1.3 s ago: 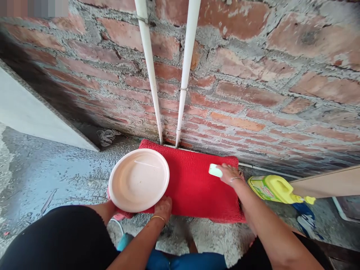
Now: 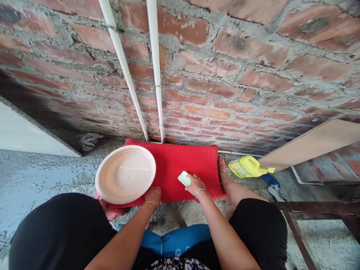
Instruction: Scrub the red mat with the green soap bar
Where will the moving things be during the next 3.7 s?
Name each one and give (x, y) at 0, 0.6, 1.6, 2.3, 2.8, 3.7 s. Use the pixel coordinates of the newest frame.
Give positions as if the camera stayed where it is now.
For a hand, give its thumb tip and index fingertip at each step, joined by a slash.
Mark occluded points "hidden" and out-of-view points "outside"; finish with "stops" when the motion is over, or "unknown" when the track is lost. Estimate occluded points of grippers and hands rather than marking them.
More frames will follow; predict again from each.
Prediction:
pale green bar-shaped scrub brush: (186, 179) (226, 161) (217, 157) (209, 165) (170, 165) (178, 174)
right hand: (187, 190)/(186, 177) (215, 161)/(227, 158) (202, 165)/(209, 155) (212, 169)/(208, 163) (175, 168)/(170, 161) (183, 179)/(179, 172)

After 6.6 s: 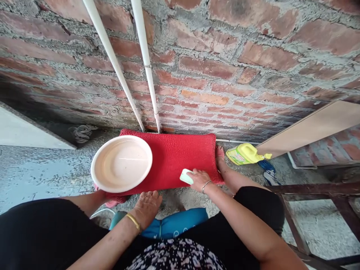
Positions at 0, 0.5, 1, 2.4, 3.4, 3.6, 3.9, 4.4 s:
pale green bar-shaped scrub brush: (187, 176) (218, 172) (227, 162) (153, 182) (212, 182) (184, 177) (185, 175) (163, 187)
left hand: (157, 205)/(159, 201) (156, 204)/(159, 199) (156, 205)/(160, 199) (152, 209)/(154, 207) (150, 214)/(154, 204) (141, 184)/(135, 162) (144, 208)/(148, 196) (152, 202)/(152, 195)
right hand: (192, 185)/(188, 175) (217, 173)/(215, 168) (228, 162)/(224, 158) (160, 187)/(155, 179) (212, 185)/(209, 180) (188, 183)/(184, 174) (191, 178)/(187, 171) (172, 191)/(167, 183)

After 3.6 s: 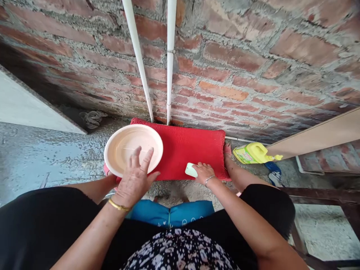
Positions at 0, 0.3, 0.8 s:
pale green bar-shaped scrub brush: (192, 170) (193, 168) (172, 177)
left hand: (155, 172)/(151, 150) (156, 196)/(159, 185) (161, 190)/(160, 184)
right hand: (196, 177)/(192, 168) (200, 171)/(195, 165) (180, 183)/(175, 175)

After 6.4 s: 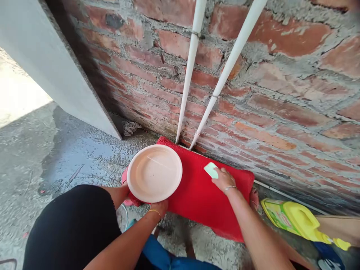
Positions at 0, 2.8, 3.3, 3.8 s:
pale green bar-shaped scrub brush: (213, 171) (214, 170) (206, 183) (199, 171)
right hand: (215, 180)/(215, 170) (218, 176)/(215, 171) (211, 191)/(207, 181) (203, 176)/(200, 171)

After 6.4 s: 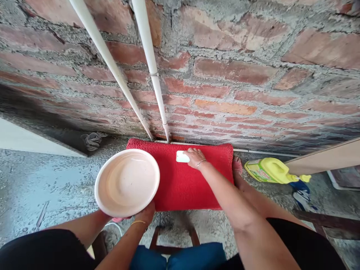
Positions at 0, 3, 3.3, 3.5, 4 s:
pale green bar-shaped scrub brush: (183, 157) (184, 193) (239, 194) (210, 199) (218, 203)
left hand: (152, 208)/(153, 202) (155, 210)/(151, 204) (156, 212)/(152, 204) (155, 211)/(152, 203) (157, 211)/(160, 208)
right hand: (189, 161)/(184, 154) (193, 198)/(187, 190) (239, 194)/(235, 188) (215, 206)/(210, 196) (224, 208)/(217, 199)

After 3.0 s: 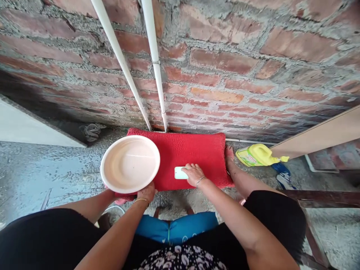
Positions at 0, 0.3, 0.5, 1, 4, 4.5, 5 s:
pale green bar-shaped scrub brush: (182, 173) (229, 172) (204, 178) (211, 181) (198, 144) (175, 141) (238, 151)
left hand: (156, 190)/(152, 185) (156, 191)/(153, 185) (155, 191)/(153, 184) (158, 190)/(160, 188) (154, 185)/(157, 178) unknown
right hand: (190, 177)/(184, 172) (229, 172)/(226, 168) (209, 182)/(204, 175) (216, 184)/(210, 178) (200, 147)/(199, 143) (180, 146)/(176, 140) (239, 157)/(240, 150)

